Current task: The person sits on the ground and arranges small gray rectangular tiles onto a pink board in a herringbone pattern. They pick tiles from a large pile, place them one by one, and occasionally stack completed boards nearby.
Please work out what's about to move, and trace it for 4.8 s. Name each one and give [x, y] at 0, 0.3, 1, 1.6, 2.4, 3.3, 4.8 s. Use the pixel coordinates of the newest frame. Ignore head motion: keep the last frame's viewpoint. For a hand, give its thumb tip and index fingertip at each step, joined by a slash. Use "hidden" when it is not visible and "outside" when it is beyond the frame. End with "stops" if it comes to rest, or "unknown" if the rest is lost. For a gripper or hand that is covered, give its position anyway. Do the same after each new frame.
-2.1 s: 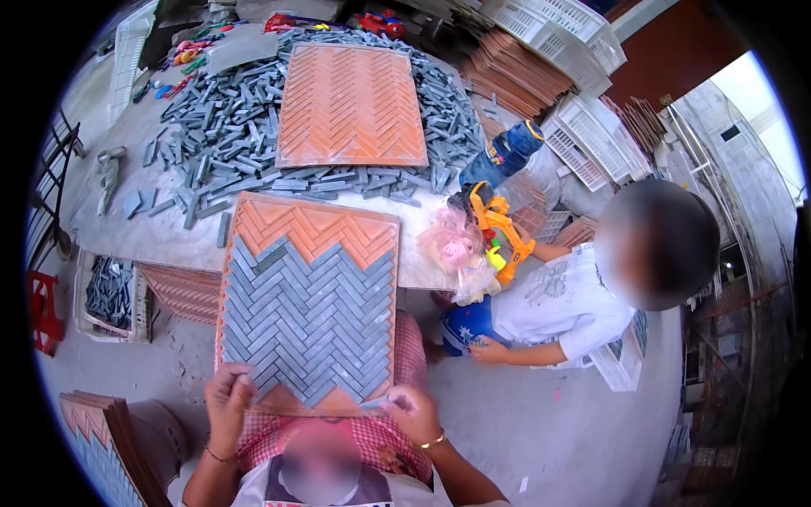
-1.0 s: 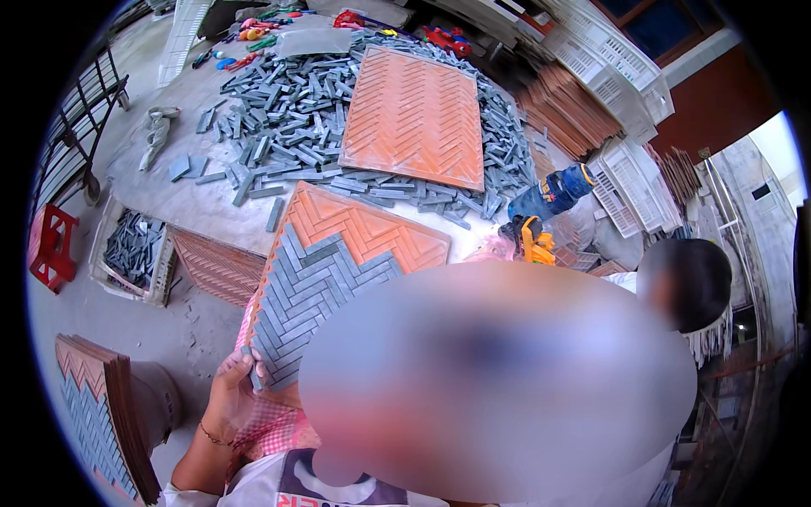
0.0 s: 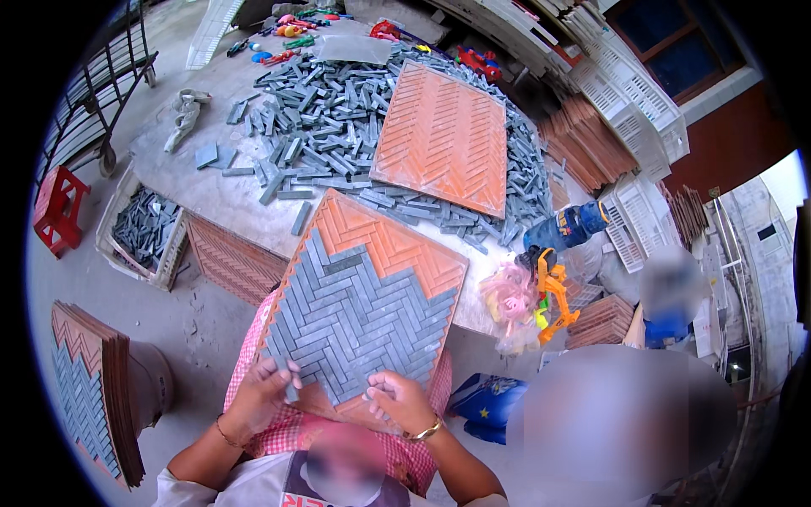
small gray tile: hidden [347, 388] [271, 306] [279, 294] [180, 266] hidden hidden
small gray tile: [289, 383] [331, 392] [264, 312] [273, 299] [179, 271] hidden hidden
small gray tile: hidden hidden hidden hidden hidden [262, 236] [359, 381]
small gray tile: hidden hidden hidden hidden hidden [257, 241] [290, 358]
left hand: [287, 372]/[295, 369] [335, 397]/[343, 384] [269, 305]/[279, 294] [275, 296]/[287, 285] [160, 272]/[174, 257] [224, 249]/[253, 240] [286, 363]/[303, 343]
right hand: [368, 392]/[365, 384] [356, 400]/[352, 385] [350, 280]/[347, 270] [290, 170]/[298, 146] [293, 176]/[292, 155] [263, 254]/[254, 218] [360, 393]/[344, 366]

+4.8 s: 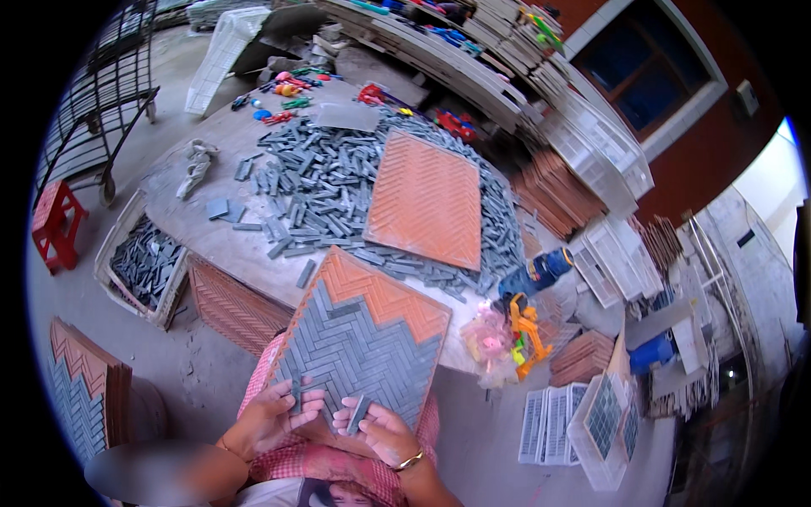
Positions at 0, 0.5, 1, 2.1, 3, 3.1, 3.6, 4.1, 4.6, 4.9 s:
small gray tile: [359, 414] [408, 443] [385, 446] hidden hidden hidden hidden hidden hidden hidden
small gray tile: [297, 394] [290, 415] [316, 433] [346, 443] hidden hidden hidden hidden hidden hidden
small gray tile: [305, 274] [305, 274] [305, 274] [305, 274] [305, 274] [305, 274] [305, 274] [305, 282] [319, 252] [339, 274]
left hand: [294, 397]/[307, 381] [287, 418]/[296, 408] [314, 444]/[319, 432] [328, 449]/[333, 434] [290, 413]/[294, 404] [296, 412]/[300, 403] [329, 344]/[328, 305] [340, 352]/[335, 313] stops
right hand: [360, 424]/[344, 402] [411, 451]/[403, 441] [396, 443]/[394, 437] [360, 448]/[358, 435] [338, 441]/[344, 435] [337, 441]/[343, 434] [355, 403]/[357, 397] [318, 277]/[310, 274] [330, 259]/[322, 253] [346, 286]/[345, 284]

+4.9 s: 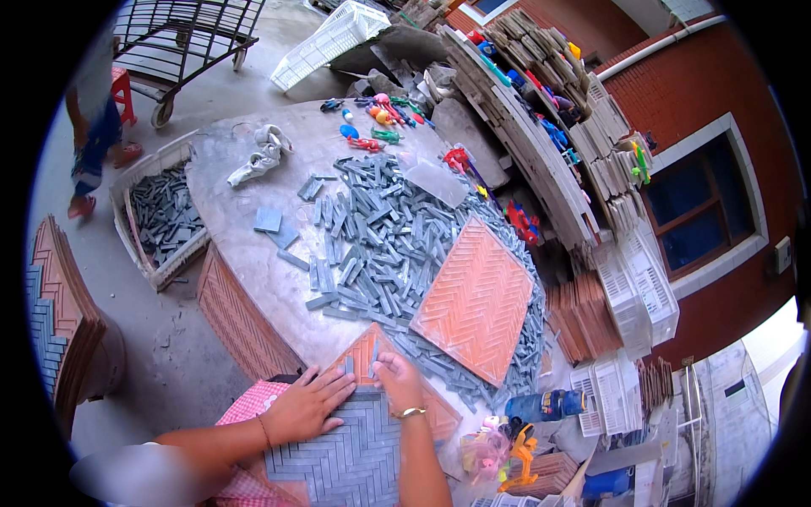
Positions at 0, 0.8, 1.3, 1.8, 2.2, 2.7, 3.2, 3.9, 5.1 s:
small gray tile: [376, 355] [357, 363] hidden hidden hidden hidden hidden hidden hidden
small gray tile: hidden hidden hidden hidden [350, 311] [395, 373] [414, 411] [400, 417] [382, 387]
left hand: [342, 424]/[352, 386] [342, 423]/[352, 388] [344, 423]/[354, 388] [344, 422]/[354, 388] [344, 421]/[354, 387] [353, 406]/[361, 361] [347, 385]/[358, 352] [347, 373]/[355, 344] [348, 401]/[356, 361]
right hand: [373, 362]/[371, 357] [358, 366]/[363, 364] [342, 320]/[343, 310] [337, 314]/[338, 298] [352, 307]/[347, 300] [397, 373]/[394, 357] [422, 418]/[406, 393] [405, 422]/[395, 406] [379, 397]/[388, 389]

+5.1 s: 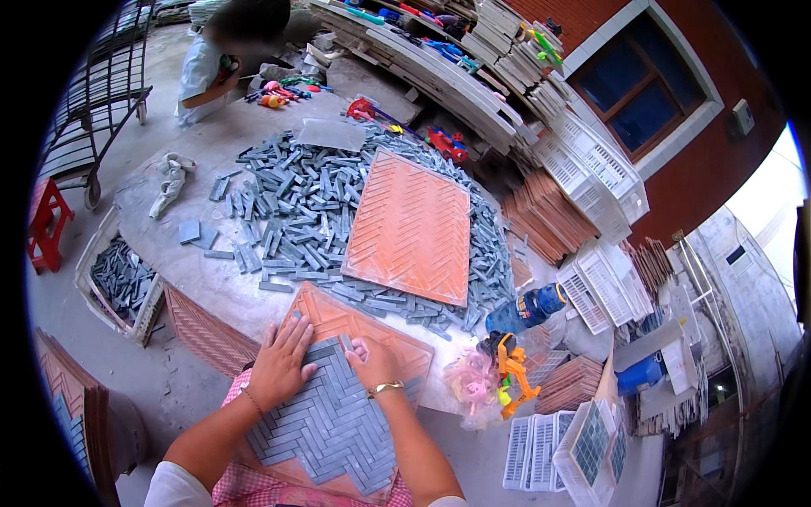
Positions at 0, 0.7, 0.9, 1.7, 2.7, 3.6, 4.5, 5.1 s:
small gray tile: hidden hidden hidden [395, 333] [404, 318] [395, 368] [381, 356] [382, 353]
right hand: [348, 355]/[354, 344] [351, 308]/[352, 303] [333, 283]/[329, 280] [398, 346]/[388, 337] [396, 314]/[398, 314] [394, 374]/[401, 365] [378, 360]/[380, 352] [378, 354]/[378, 349]

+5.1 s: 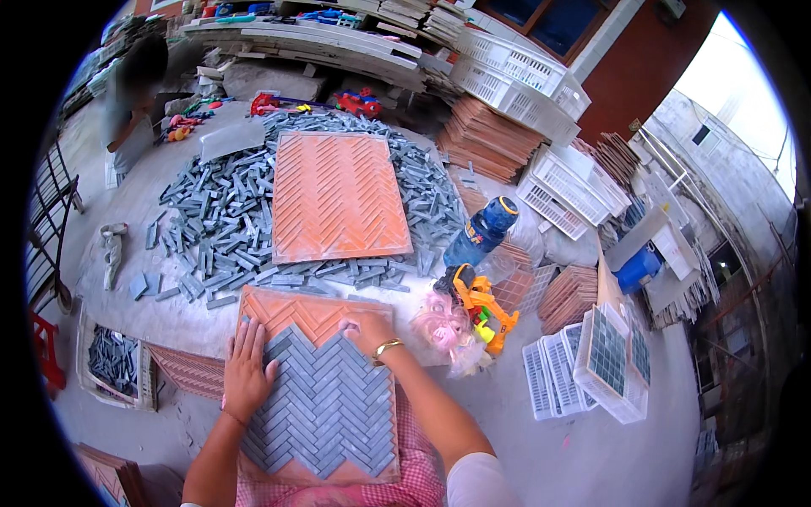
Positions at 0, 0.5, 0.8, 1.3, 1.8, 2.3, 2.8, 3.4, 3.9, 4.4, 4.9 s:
empty pink herringbone board with orange back: [337, 195] [337, 195] [337, 195] [337, 195] [334, 195] [328, 217] [295, 272] [256, 284] [402, 306] [467, 293] [338, 411]
right hand: [344, 331]/[342, 326] [350, 331]/[353, 313] [333, 384]/[346, 345] [384, 275]/[390, 264] [402, 225]/[393, 228] [418, 314]/[417, 292] [441, 356]/[431, 334] [481, 345]/[469, 334] [450, 374]/[441, 364] [459, 416]/[453, 404] [442, 447]/[445, 430]

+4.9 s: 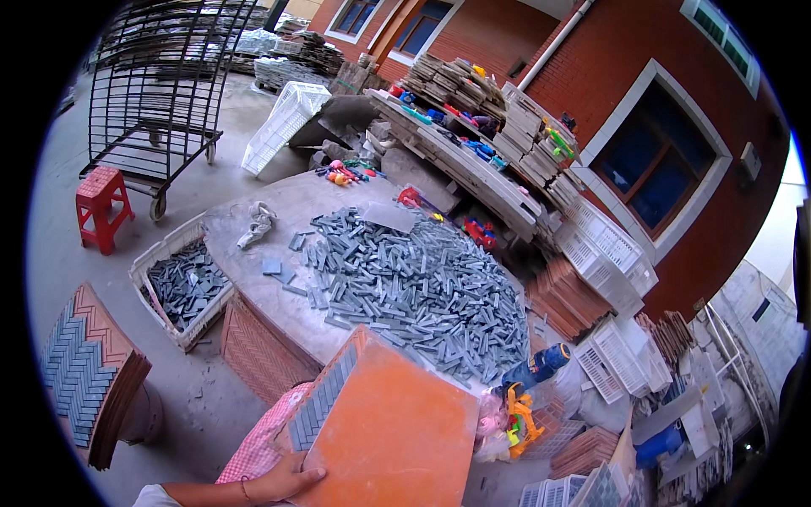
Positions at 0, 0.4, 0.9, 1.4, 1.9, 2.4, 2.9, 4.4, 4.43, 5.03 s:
pink herringbone board filled with gray tiles: [323, 403] [323, 403] [323, 403] [323, 403] [323, 403] [323, 403] [418, 414] [272, 407] [269, 407] [160, 387]
empty pink herringbone board with orange back: [393, 433] [398, 417] [468, 292] [458, 301] stops
left hand: [325, 473]/[323, 462] [312, 419]/[335, 418] [220, 395]/[231, 394] [251, 386]/[253, 378] [353, 403]/[354, 366] [349, 400]/[352, 364] [321, 423]/[329, 388] [231, 403]/[253, 405] [226, 401]/[247, 406] [155, 415]/[176, 403]
right hand: outside/[443, 500] [457, 482]/[454, 472] [488, 345]/[488, 340] [464, 341]/[473, 345] [369, 413]/[399, 390] [361, 426]/[392, 402] [386, 454]/[418, 432] [399, 427]/[372, 414] [391, 427]/[365, 415] [337, 409]/[321, 399]

